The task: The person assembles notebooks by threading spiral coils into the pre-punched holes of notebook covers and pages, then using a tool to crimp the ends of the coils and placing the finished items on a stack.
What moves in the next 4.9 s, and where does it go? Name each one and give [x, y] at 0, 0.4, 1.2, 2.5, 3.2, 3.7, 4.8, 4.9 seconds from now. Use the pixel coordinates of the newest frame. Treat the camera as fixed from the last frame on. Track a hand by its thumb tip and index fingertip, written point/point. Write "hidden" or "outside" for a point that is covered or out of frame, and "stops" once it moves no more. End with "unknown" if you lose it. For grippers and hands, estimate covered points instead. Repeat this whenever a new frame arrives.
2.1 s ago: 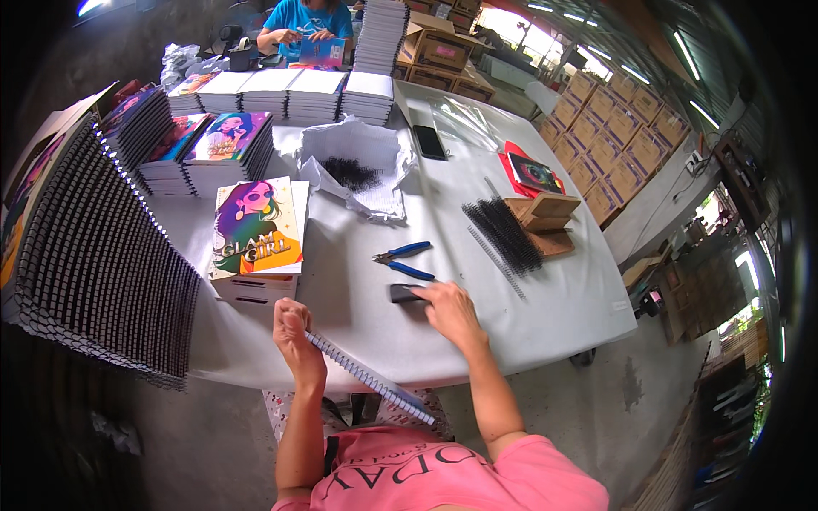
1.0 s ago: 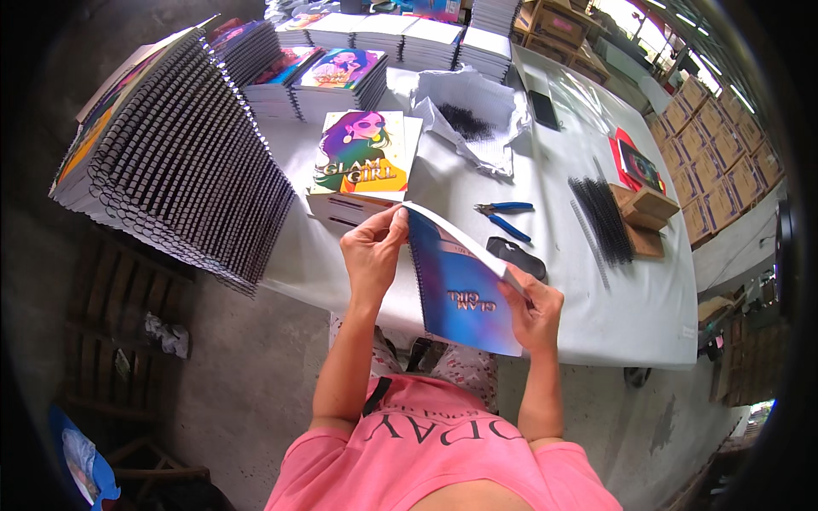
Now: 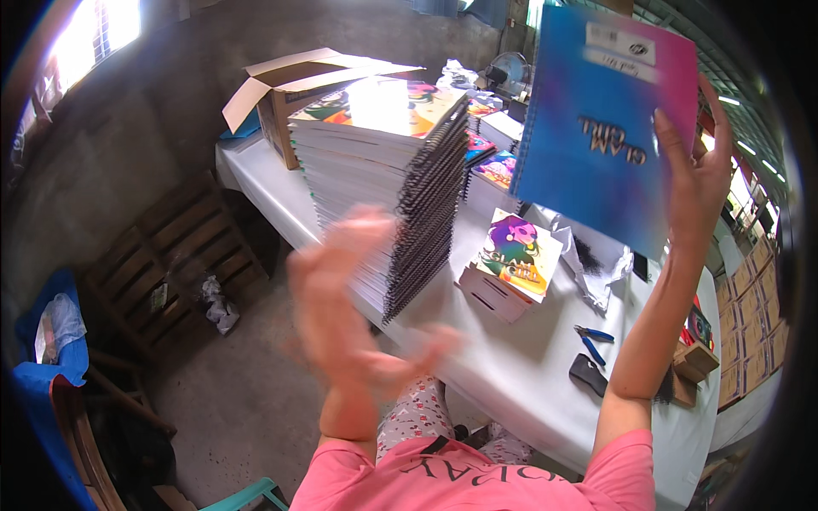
Glam Girl spiral notebook: [607, 128] [574, 143] [373, 101] [383, 88] stops
Glam Girl spiral notebook: [516, 253] [516, 253] [516, 253] [533, 262] [569, 345] [529, 377] [566, 380] [564, 378]
left hand: [467, 327]/[384, 221] [553, 216]/[547, 146] [301, 82]/[294, 101] [510, 281]/[486, 255] [514, 321]/[508, 293] [516, 376]/[514, 340] [569, 384]/[565, 373] [569, 386]/[566, 374]
right hand: [662, 119]/[691, 89] [648, 126]/[658, 86] [414, 81]/[429, 71] [545, 274]/[555, 274] [602, 383]/[624, 352] [541, 395]/[546, 386] [634, 355]/[640, 350] [636, 355]/[640, 350]

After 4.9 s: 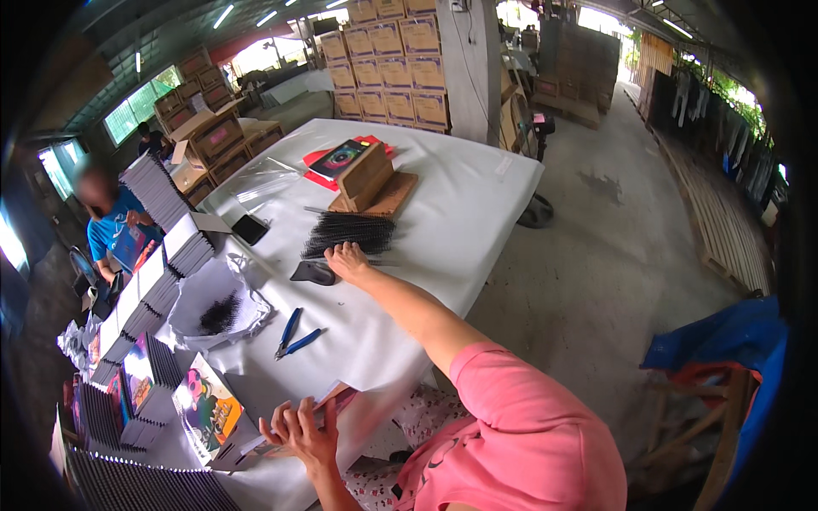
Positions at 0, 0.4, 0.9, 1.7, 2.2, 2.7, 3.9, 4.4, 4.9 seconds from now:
Glam Girl spiral notebook: [307, 419] [305, 407] [315, 408] [311, 413] [306, 417] [319, 417] [303, 420] [323, 423] [309, 437]
black flat rubber tool: [313, 272] [313, 272] [313, 272] [313, 272] [313, 272] [313, 272] [328, 379] [315, 375] [292, 439]
black spiral coil: hidden hidden [355, 339] [348, 366] [348, 378] [372, 374] [369, 378] [362, 385] [346, 416]
left hand: [323, 400]/[308, 404] [326, 390]/[313, 379] [333, 389]/[320, 381] [337, 394]/[316, 384] [327, 397]/[301, 384] [337, 404]/[311, 397] [358, 402]/[290, 394] [319, 418]/[276, 429] [312, 433]/[265, 444]
right hand: [335, 259]/[332, 250] [316, 268]/[309, 266] [346, 346]/[339, 343] [353, 359]/[339, 367] [343, 392]/[338, 378] [364, 377]/[350, 379] [336, 362]/[321, 370] [321, 383]/[301, 381] [307, 423]/[284, 433]

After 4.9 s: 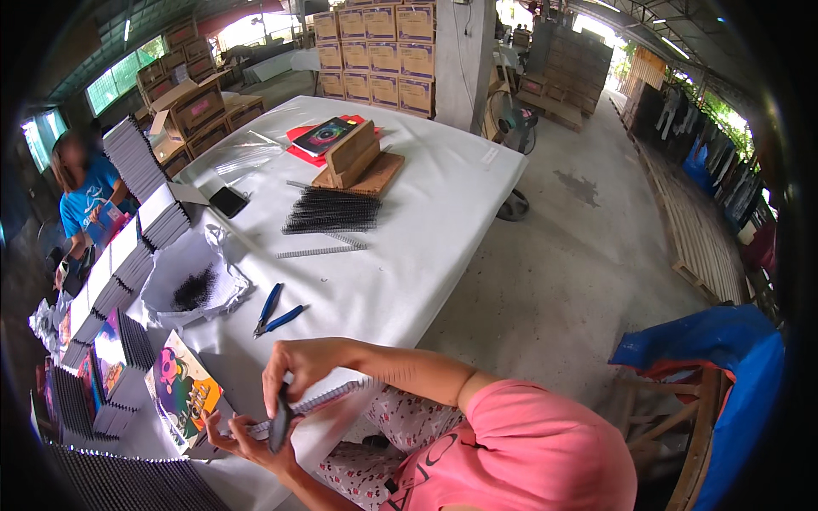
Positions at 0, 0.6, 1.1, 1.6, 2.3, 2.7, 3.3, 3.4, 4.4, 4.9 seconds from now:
Glam Girl spiral notebook: [291, 418] [293, 410] [337, 439] [381, 411] [383, 384] [350, 424] [277, 448] [276, 461] [291, 428] [295, 450]
black flat rubber tool: [280, 419] [256, 432] [268, 416] [326, 285] [363, 246] [344, 289] [323, 338] stops
black spiral coil: [335, 393] [305, 400] [328, 458] [309, 415] [298, 388] [285, 450] [263, 486] [262, 493] [266, 447] [278, 478]
left hand: [299, 413]/[248, 426] [290, 432]/[223, 417] [225, 457]/[237, 418] [254, 331]/[281, 334] [257, 261]/[282, 271] [215, 328]/[240, 328] [184, 462]/[194, 449] [181, 462]/[190, 449] [211, 420]/[203, 405] [226, 469]/[223, 457]
right hand: [296, 402]/[272, 413] [275, 413]/[244, 417] [296, 410]/[266, 412] [352, 299]/[330, 271] [378, 278]/[360, 255] [328, 326]/[311, 328] [318, 385]/[292, 372] [310, 426]/[283, 398] [321, 400]/[299, 389] [329, 402]/[312, 381]

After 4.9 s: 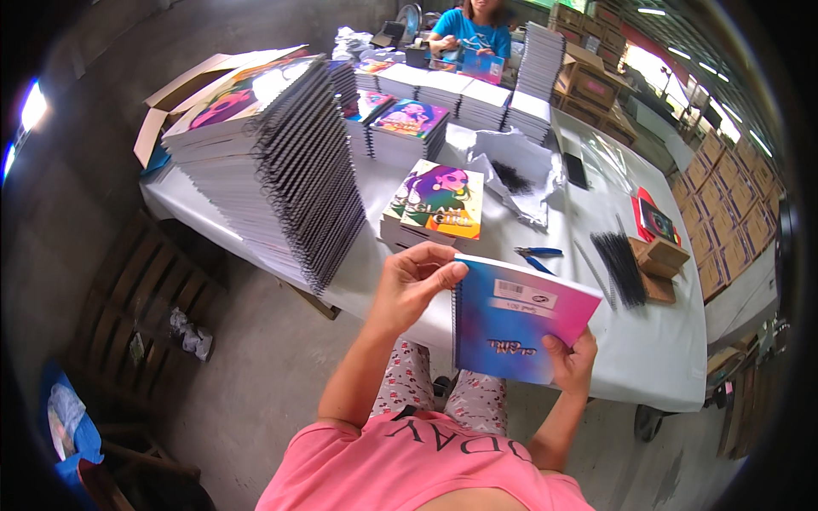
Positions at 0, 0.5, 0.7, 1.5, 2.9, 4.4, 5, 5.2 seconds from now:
Glam Girl spiral notebook: [521, 322] [513, 112] outside [219, 101] hidden hidden hidden hidden
Glam Girl spiral notebook: [441, 199] [441, 199] [441, 199] [441, 199] [466, 275] [510, 330] [552, 326] [557, 327]
left hand: [458, 265]/[460, 258] [154, 279]/[142, 211] [129, 143]/[129, 128] [144, 140]/[150, 127] [471, 258]/[481, 244] [542, 346]/[539, 328] [583, 352]/[587, 336] [591, 352]/[597, 333]
right hand: [545, 334]/[553, 314] [598, 107]/[584, 76] outside [312, 50]/[344, 31] [564, 246]/[568, 238] [578, 359]/[575, 343] [614, 358]/[622, 343] [619, 369]/[632, 353]

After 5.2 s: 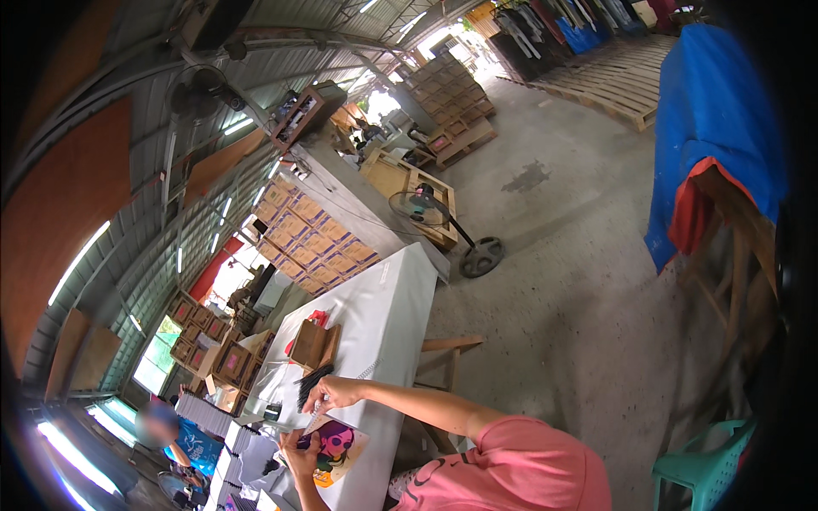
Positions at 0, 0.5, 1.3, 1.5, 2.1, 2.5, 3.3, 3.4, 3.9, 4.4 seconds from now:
Glam Girl spiral notebook: [331, 450] [336, 448] [335, 456] [333, 457] [316, 462] [307, 471] [299, 477] stops
black spiral coil: hidden hidden hidden hidden [334, 428] [323, 434] [319, 425] [323, 417] [320, 448] [330, 432]
left hand: [318, 436]/[308, 433] [322, 434]/[314, 432] [324, 448]/[316, 445] [325, 448]/[318, 445] [323, 455]/[313, 451] [320, 461]/[312, 458] [317, 470]/[310, 469] [317, 471]/[310, 470] [317, 466]/[306, 468] [315, 464]/[304, 473]
right hand: [321, 415]/[305, 410] [334, 412]/[319, 409] [342, 427]/[324, 420] [342, 429]/[329, 424] [331, 438]/[323, 431] [325, 442]/[317, 436] [318, 452]/[309, 456] [316, 449]/[307, 452] [322, 452]/[318, 452] [312, 455]/[311, 451]

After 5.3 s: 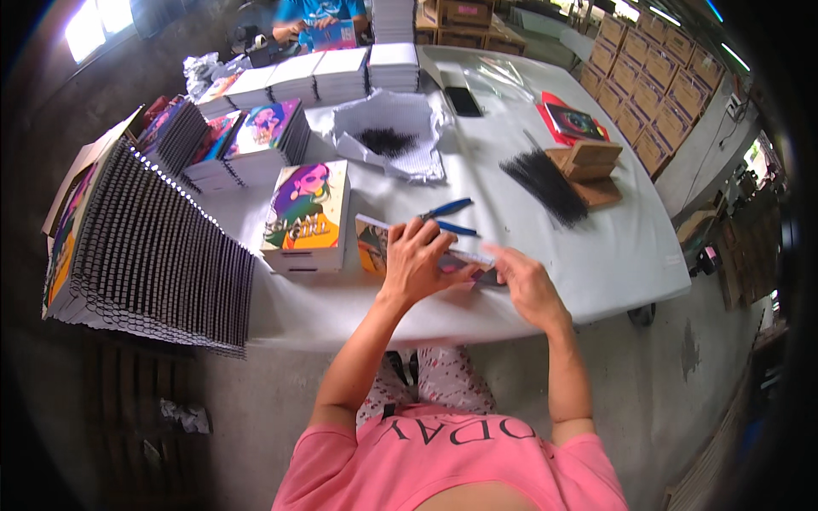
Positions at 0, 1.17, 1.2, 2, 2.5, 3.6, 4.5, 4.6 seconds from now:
Glam Girl spiral notebook: [422, 257] [381, 292] [381, 293] [371, 289] [403, 298] [415, 304] [428, 290] [430, 292]
black flat rubber tool: [489, 276] [469, 266] [466, 267] [488, 283] [435, 288] [393, 259] [509, 261] [509, 261]
black spiral coil: [496, 264] [470, 318] [472, 316] [466, 308] [450, 300] [419, 289] [375, 301] [376, 304]
left hand: [471, 268]/[451, 244] [434, 311]/[406, 281] [434, 311]/[405, 283] [438, 311]/[394, 260] [426, 301]/[380, 282] [407, 291]/[348, 263] [339, 236]/[357, 234] [344, 241]/[361, 236]
right hand: [492, 277]/[485, 244] [488, 283]/[474, 262] [485, 283]/[471, 262] [450, 283]/[435, 272] [447, 279]/[437, 277] [425, 259]/[399, 245] [450, 288]/[450, 262] [452, 287]/[453, 262]

